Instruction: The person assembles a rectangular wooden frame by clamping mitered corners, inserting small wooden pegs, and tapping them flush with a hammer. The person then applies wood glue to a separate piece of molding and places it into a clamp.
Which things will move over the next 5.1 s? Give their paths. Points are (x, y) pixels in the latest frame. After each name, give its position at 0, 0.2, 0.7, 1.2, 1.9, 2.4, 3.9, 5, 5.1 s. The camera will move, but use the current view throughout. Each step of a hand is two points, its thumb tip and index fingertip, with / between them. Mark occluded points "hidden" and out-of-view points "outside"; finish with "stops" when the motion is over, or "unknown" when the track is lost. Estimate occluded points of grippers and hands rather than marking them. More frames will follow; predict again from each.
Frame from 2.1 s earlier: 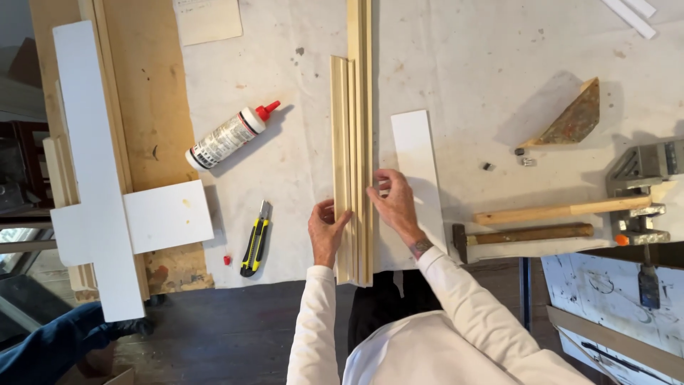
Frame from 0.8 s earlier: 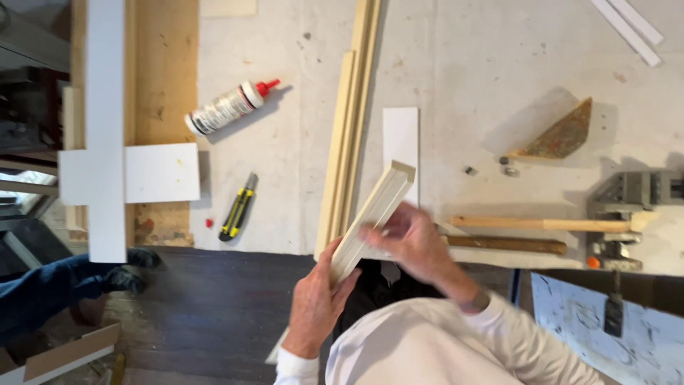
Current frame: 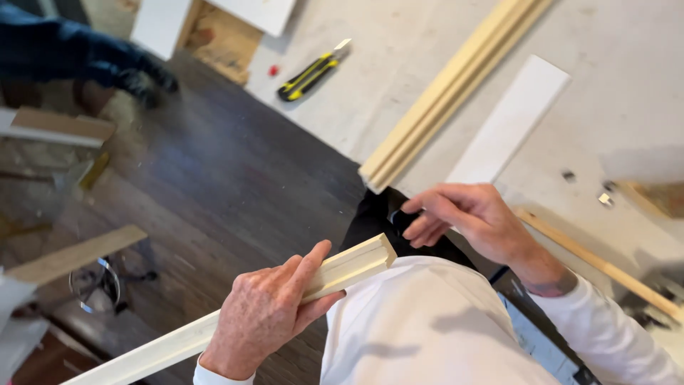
short wooden molding strip: (214, 329) (188, 349) (172, 328) (160, 329) (144, 346) (135, 356) (148, 339) (249, 94) (271, 54)
left hand: (341, 292)/(326, 246) (324, 305)/(307, 255) (306, 300)/(297, 247) (291, 296)/(282, 248) (285, 297)/(267, 247) (284, 300)/(265, 250) (278, 278)/(261, 236) outside outside
right hand: (425, 210)/(400, 218) (378, 261)/(354, 244) (350, 232)/(336, 241) (323, 244)/(315, 243) (318, 265)/(314, 231) (317, 271)/(315, 248) (325, 235)/(311, 233) (370, 221)/(372, 179) (411, 201)/(417, 172)

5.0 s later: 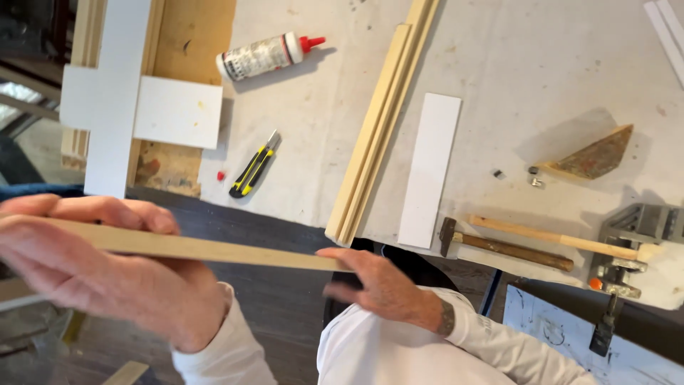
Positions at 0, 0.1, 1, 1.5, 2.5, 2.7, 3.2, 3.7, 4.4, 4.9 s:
short wooden molding strip: (182, 247) (193, 205) (491, 184) (481, 259) (435, 282) (411, 290) (379, 272) (409, 253) (391, 259) (393, 260)
short wooden molding strip: (368, 130) (368, 130) (342, 121) stops
long wooden molding strip: (388, 107) (388, 107) (388, 107) (384, 103) (403, 214) (393, 240) (381, 228) (369, 234) (358, 246) (361, 257)
left hand: (31, 231)/(82, 208) (123, 179)/(160, 178) (333, 140)/(323, 128) (391, 129)/(378, 106) (352, 291)/(342, 282) (351, 334)/(339, 311) (347, 336)/(334, 316) (328, 336)/(318, 320) (394, 276)/(365, 229) (395, 284)/(366, 244)
right hand: (332, 293)/(324, 253) (362, 260)/(359, 233) (541, 268)/(563, 254) (536, 286)/(534, 259) (464, 261)/(465, 255) (453, 261)/(456, 263) (437, 208)/(421, 198) (460, 192)/(455, 185) (389, 236)/(401, 248) (400, 225)/(413, 236)

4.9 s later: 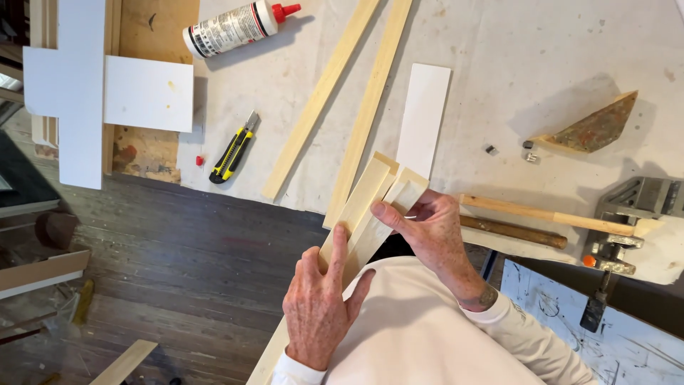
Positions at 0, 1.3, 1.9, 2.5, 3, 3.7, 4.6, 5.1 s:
short wooden molding strip: (368, 244) (381, 266) (378, 270) (374, 276) (320, 254) (287, 275) (369, 267) (379, 272)
long wooden molding strip: (337, 241) (352, 254) (350, 258) (346, 262) (296, 244) (266, 277) (341, 255) (350, 257)
white glue bottle with red nozzle: (233, 29) (233, 29) (233, 29) (233, 29) (233, 29) outside (467, 58) (484, 91)
left hand: (372, 268)/(339, 228) (372, 290)/(347, 260) (369, 293)/(344, 266) (365, 296)/(340, 269) (327, 296)/(289, 257) (296, 310)/(254, 287) (358, 300)/(333, 260) (363, 304)/(342, 265)
right hand: (375, 207)/(389, 218) (402, 224)/(410, 227) (401, 231)/(406, 232) (392, 235)/(396, 226) (404, 198)/(402, 194) (225, 14)/outside (499, 51)/(431, 35) (512, 80)/(454, 67)

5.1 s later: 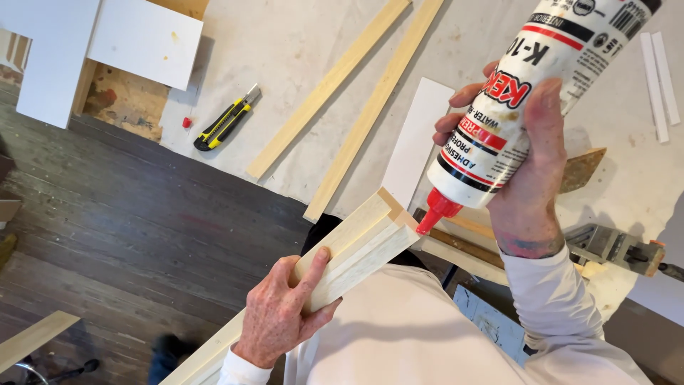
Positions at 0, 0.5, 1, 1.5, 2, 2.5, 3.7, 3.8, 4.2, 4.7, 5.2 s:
short wooden molding strip: (358, 267) (356, 271) (314, 275) (309, 274) (328, 278) (329, 280) (336, 287) (336, 288) (338, 289) (327, 286) (272, 277)
long wooden molding strip: (331, 248) (329, 252) (289, 260) (283, 260) (303, 257) (303, 259) (310, 266) (310, 267) (312, 268) (301, 268) (241, 271)
white glue bottle with red nozzle: (518, 98) (514, 107) (396, 152) (416, 121) (464, 114) (455, 121) (446, 116) (444, 113) (433, 108) (373, 61) (316, 40)
left hand: (335, 297)/(323, 254) (334, 300)/(321, 257) (304, 311)/(280, 269) (297, 308)/(276, 266) (308, 306)/(293, 263) (309, 311)/(295, 265) (310, 317)/(299, 273) (311, 318)/(300, 274) (312, 319)/(301, 276) (306, 319)/(291, 272) (265, 319)/(235, 276)
right hand: (549, 92)/(485, 75) (543, 109)/(485, 84) (371, 161)/(387, 137) (388, 135)/(405, 108) (478, 109)/(440, 92) (461, 114)/(430, 97) (452, 108)/(419, 92) (450, 106)/(417, 89) (439, 97)/(418, 73) (366, 53)/(362, 22) (320, 53)/(294, 40)

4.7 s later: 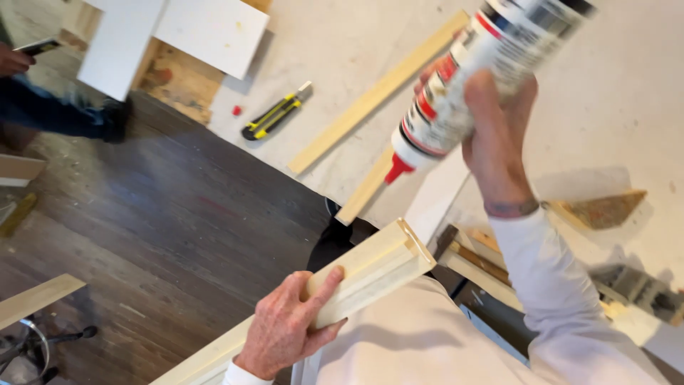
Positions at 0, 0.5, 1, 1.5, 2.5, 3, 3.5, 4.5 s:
short wooden molding strip: (369, 289) (315, 272) (341, 270) (393, 292) (398, 305) (396, 303) (390, 302) (386, 307)
long wooden molding strip: (344, 267) (284, 262) (316, 246) (367, 261) (371, 269) (369, 268) (363, 265) (360, 272)
white glue bottle with red nozzle: (476, 77) (374, 45) (365, 44) stops
left hand: (343, 318)/(336, 270) (302, 312)/(279, 266) (319, 303)/(306, 251) (354, 316)/(358, 261) (362, 329)/(363, 271) (359, 331)/(359, 272) (354, 330)/(352, 270) (349, 335)/(348, 277)
right hand: (478, 70)/(463, 37) (375, 58)/(351, 42) (402, 127)/(374, 114) (509, 238)/(472, 230) (546, 270)/(465, 215) (544, 281)/(461, 224) (572, 296)/(471, 249) (552, 299)/(466, 239)

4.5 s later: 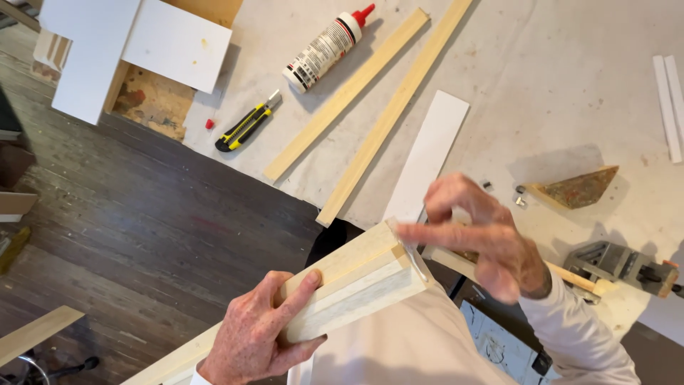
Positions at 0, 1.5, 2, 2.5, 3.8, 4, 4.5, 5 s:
short wooden molding strip: (356, 301) (357, 294) (353, 291) (354, 290) (349, 294) (352, 288) (348, 275) (341, 270)
long wooden molding strip: (328, 268) (327, 260) (325, 257) (325, 257) (321, 257) (322, 253) (318, 248) (311, 244)
left hand: (322, 332)/(314, 274) (319, 324)/(311, 268) (318, 323)/(308, 266) (319, 325)/(309, 267) (316, 328)/(302, 265) (316, 324)/(304, 264) (317, 313)/(301, 260) (317, 311)/(298, 258)
right hand: (483, 269)/(407, 221) (501, 262)/(407, 221) (508, 270)/(415, 240) (516, 273)/(418, 244) (512, 262)/(427, 260) (527, 273)/(437, 269) (487, 320)/(403, 232) (442, 303)/(384, 222)

